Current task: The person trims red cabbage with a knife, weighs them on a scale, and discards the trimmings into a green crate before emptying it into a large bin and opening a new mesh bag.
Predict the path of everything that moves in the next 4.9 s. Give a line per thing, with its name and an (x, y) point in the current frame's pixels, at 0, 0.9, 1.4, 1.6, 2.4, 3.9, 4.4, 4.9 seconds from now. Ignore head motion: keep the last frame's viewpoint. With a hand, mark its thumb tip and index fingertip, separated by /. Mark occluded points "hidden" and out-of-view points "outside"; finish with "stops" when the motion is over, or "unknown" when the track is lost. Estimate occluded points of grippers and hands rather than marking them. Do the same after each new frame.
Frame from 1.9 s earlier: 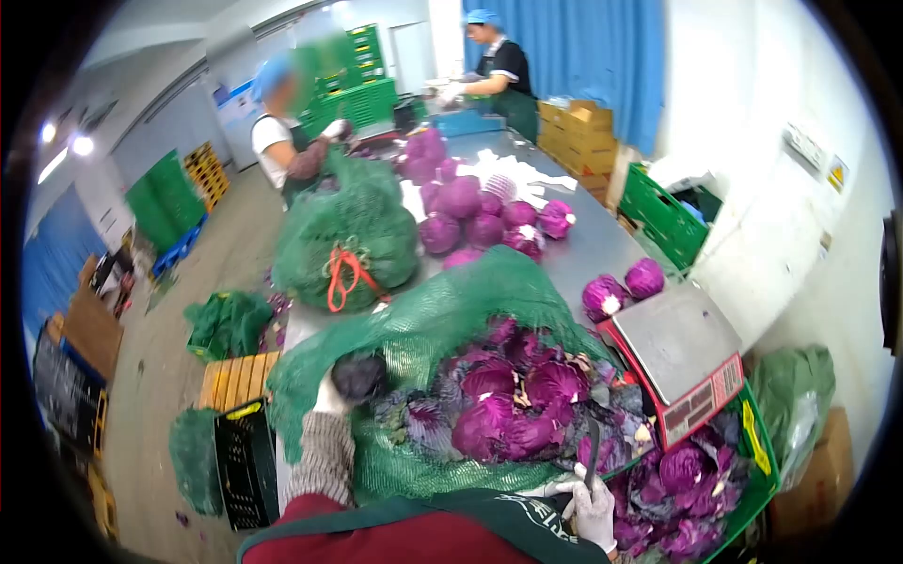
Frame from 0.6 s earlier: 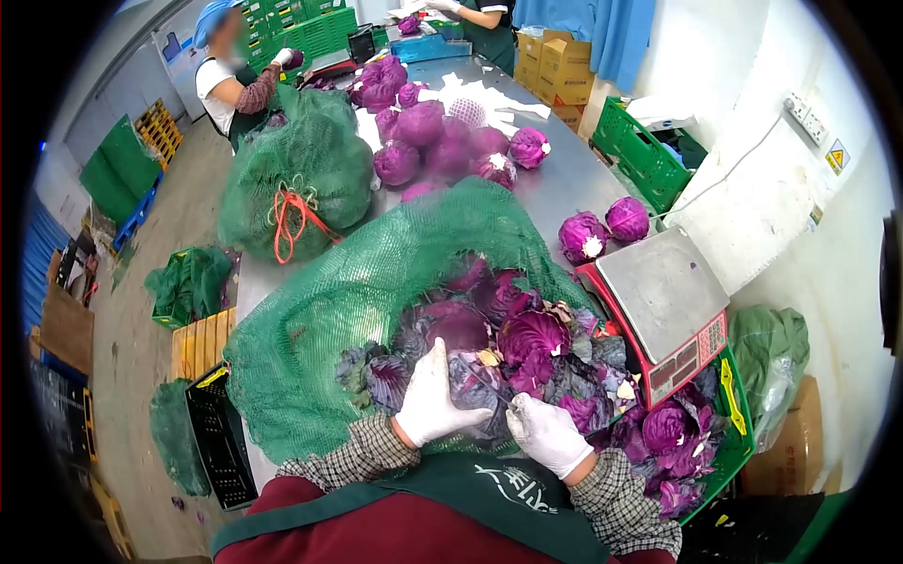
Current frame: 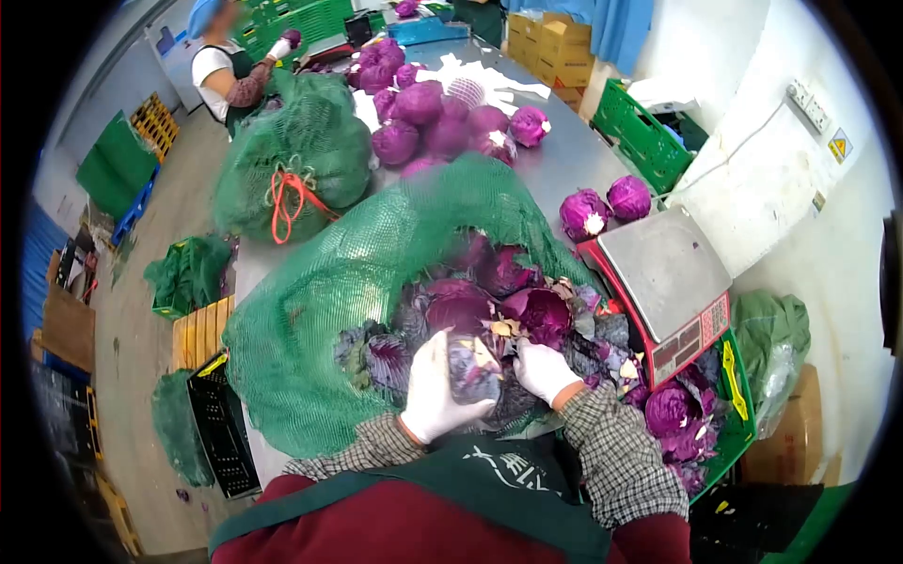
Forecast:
red cabbage: (471, 371) (449, 394) (448, 404) (451, 401) (454, 401) (416, 392) (417, 388) (430, 379)
curved knife with wooden handle: hidden (470, 365) (464, 378) (456, 375) (475, 347) hidden (428, 352) (545, 299)
left hand: (488, 404)/(446, 328) (386, 346)/(349, 300) (462, 434)/(427, 368) (465, 431)/(433, 367) (443, 436)/(433, 356) (417, 434)/(386, 372) (402, 420)/(394, 361) (410, 407)/(420, 353)
right hand: (517, 359)/(523, 352) (474, 403)/(475, 387) (471, 390)/(476, 363) (472, 401)/(467, 376) (485, 384)/(485, 363) (448, 376)/(443, 339) (442, 394)/(434, 367) (525, 342)/(541, 305)

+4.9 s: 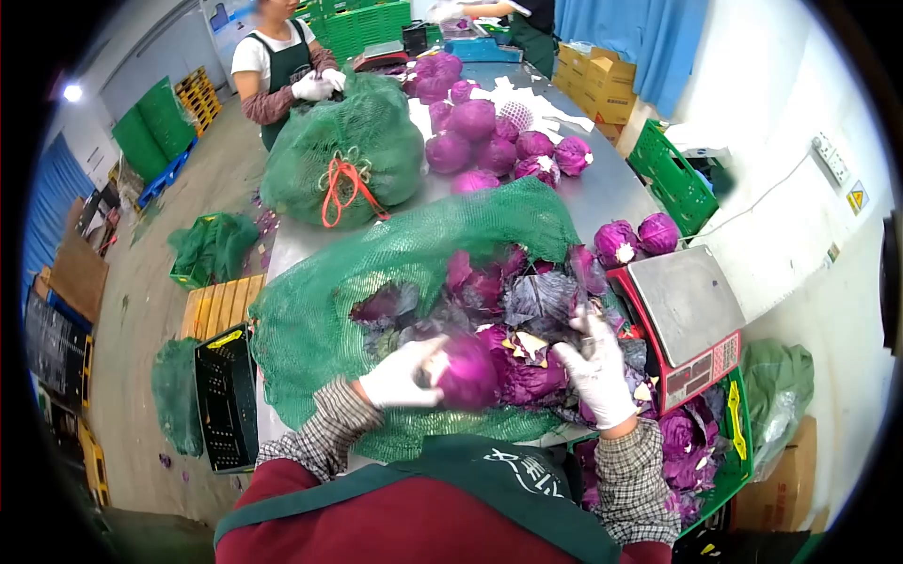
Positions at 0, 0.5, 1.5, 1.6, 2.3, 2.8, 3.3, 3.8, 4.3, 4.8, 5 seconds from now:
red cabbage: (463, 372) (488, 375) (461, 363) (460, 362) (479, 392) (490, 397) (446, 389) (438, 370) (483, 381) (491, 377) (483, 376)
curved knife with wooden handle: (583, 307) (551, 321) (497, 342) (497, 340) (584, 304) (489, 361) (530, 325) (530, 313) (496, 364) (493, 347) (526, 328)
left hand: (440, 396)/(456, 347) (493, 414)/(459, 345) (449, 370)/(450, 325) (450, 363)/(453, 326) (485, 430)/(457, 348) (507, 418)/(477, 358) (441, 392)/(440, 355) (402, 351)/(437, 335) (497, 408)/(461, 340) (502, 396)/(473, 340) (491, 404)/(460, 342)
right hand: (560, 345)/(578, 313) (496, 392)/(505, 363) (489, 380)/(493, 361) (490, 374)/(490, 360) (574, 334)/(585, 317) (510, 400)/(516, 371) (536, 354)/(533, 339) (535, 359)/(542, 326) (507, 395)/(514, 366) (505, 371)/(512, 352) (532, 354)/(533, 354)

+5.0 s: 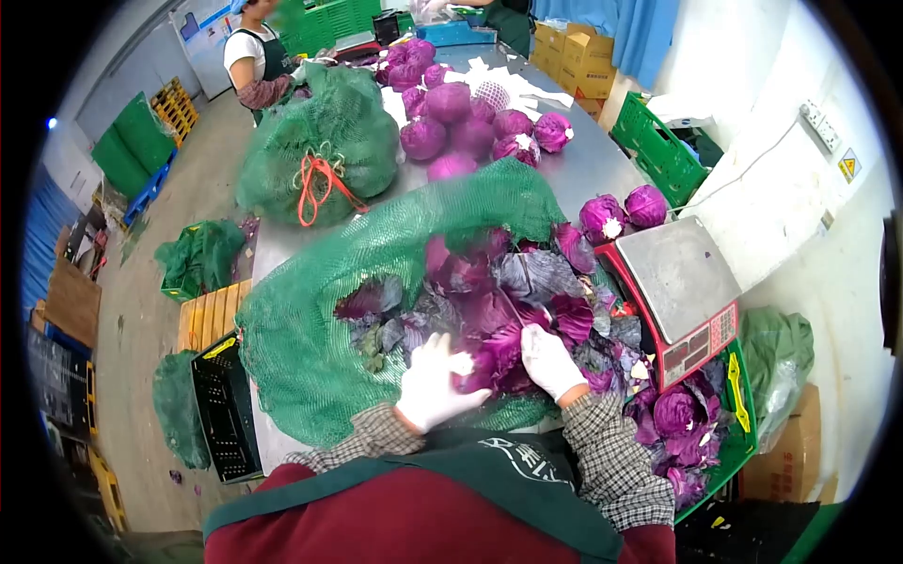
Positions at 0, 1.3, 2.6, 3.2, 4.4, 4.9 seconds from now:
red cabbage: (471, 367) (439, 333) (423, 401) (604, 304) (673, 264) (525, 111)
curved knife with wooden handle: (514, 313) (514, 326) (568, 294) (651, 401) (639, 420) (636, 363)
left hand: (482, 394)/(445, 333) (397, 343)/(442, 308) (461, 373)/(520, 412) (619, 277)/(631, 284) (689, 295)/(693, 232) (553, 103)/(514, 82)
right hand: (521, 339)/(523, 339) (491, 386)/(522, 346) (567, 317)/(573, 309) (618, 444)/(626, 429) (616, 444)/(624, 428) (618, 387)/(613, 377)

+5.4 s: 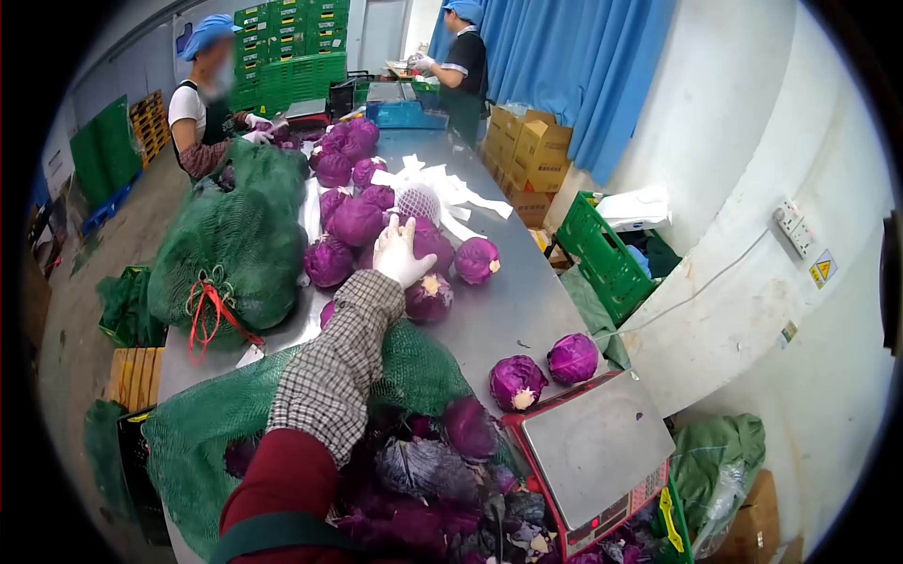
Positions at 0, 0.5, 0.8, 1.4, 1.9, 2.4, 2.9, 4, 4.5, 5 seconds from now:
curved knife with wooden handle: (560, 506) (587, 463) (616, 434) hidden hidden (612, 459) (612, 459) (612, 459) (612, 459) hidden
green mesh bag: (226, 430) (260, 448) (261, 494) (249, 438) (335, 561) outside outside outside outside hidden
left hand: (432, 258)/(407, 218) (394, 503)/(390, 487) outside/(421, 563) (181, 446)/(150, 426) outside outside outside outside outside unknown
right hand: outside/(488, 561) (580, 487)/(596, 464) (603, 465)/(624, 439) (329, 500)/(329, 467) (406, 522)/(408, 508) outside outside outside unknown

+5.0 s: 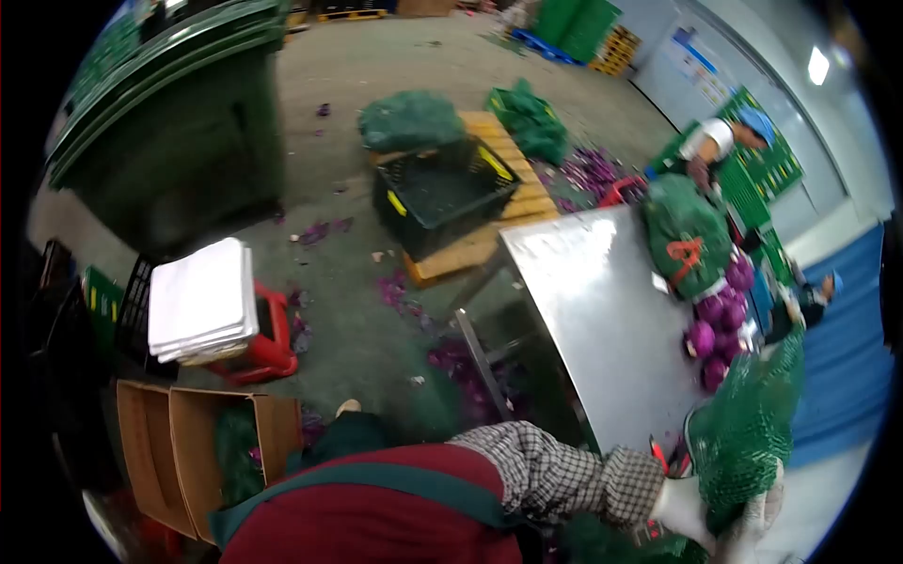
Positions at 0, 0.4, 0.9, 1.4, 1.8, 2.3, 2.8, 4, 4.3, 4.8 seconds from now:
green mesh bag: (741, 430) (341, 230) (235, 456) (256, 495) stops
large green bin lid: (162, 70) (162, 70) (162, 70) (162, 70) (162, 70) (186, 61) outside outside outside (183, 35)
left hand: (709, 549)/(754, 496) (181, 203)/(190, 191) (217, 497)/(213, 499) (175, 312)/(165, 319) (209, 144)/(196, 139) (241, 106)/(231, 112) (265, 58)/(248, 69) (280, 39)/(271, 49) (279, 36)/(269, 48) (288, 47)/(287, 53)
right hand: (768, 476)/(774, 448) (504, 275)/(504, 255) (410, 233)/(407, 234) (425, 178)/(428, 187) (368, 88)/(367, 85) (281, 6)/(273, 3) outside outside outside (325, 79)/(328, 80)

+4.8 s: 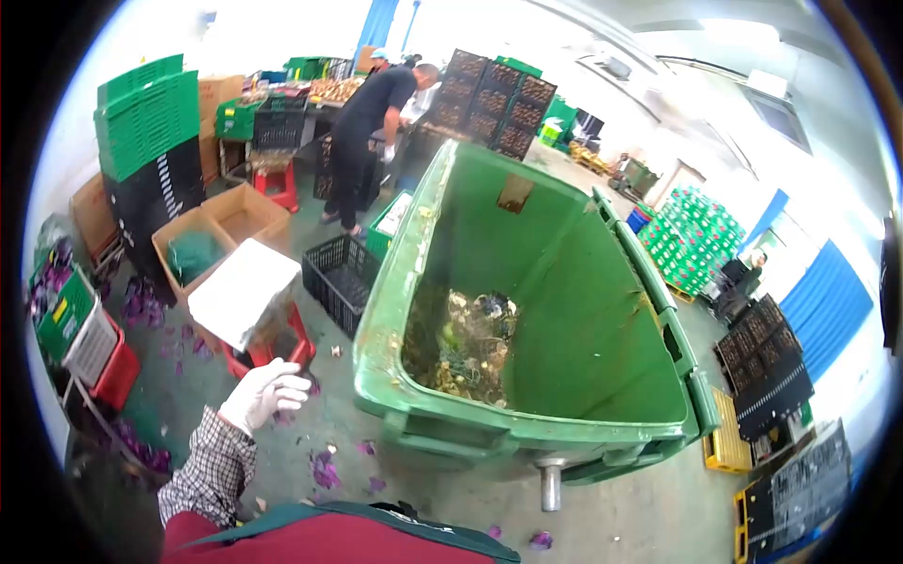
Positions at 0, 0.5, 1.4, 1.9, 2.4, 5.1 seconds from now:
green crate with yellow handles: (59, 307) (59, 307) (59, 307) (57, 344) (57, 381) (241, 197)
left hand: (279, 360)/(297, 370) (140, 407)/(151, 404) (69, 348)/(74, 352) unknown
right hand: (470, 524)/(475, 531) (277, 460)/(287, 464) (119, 306)/(121, 309) unknown

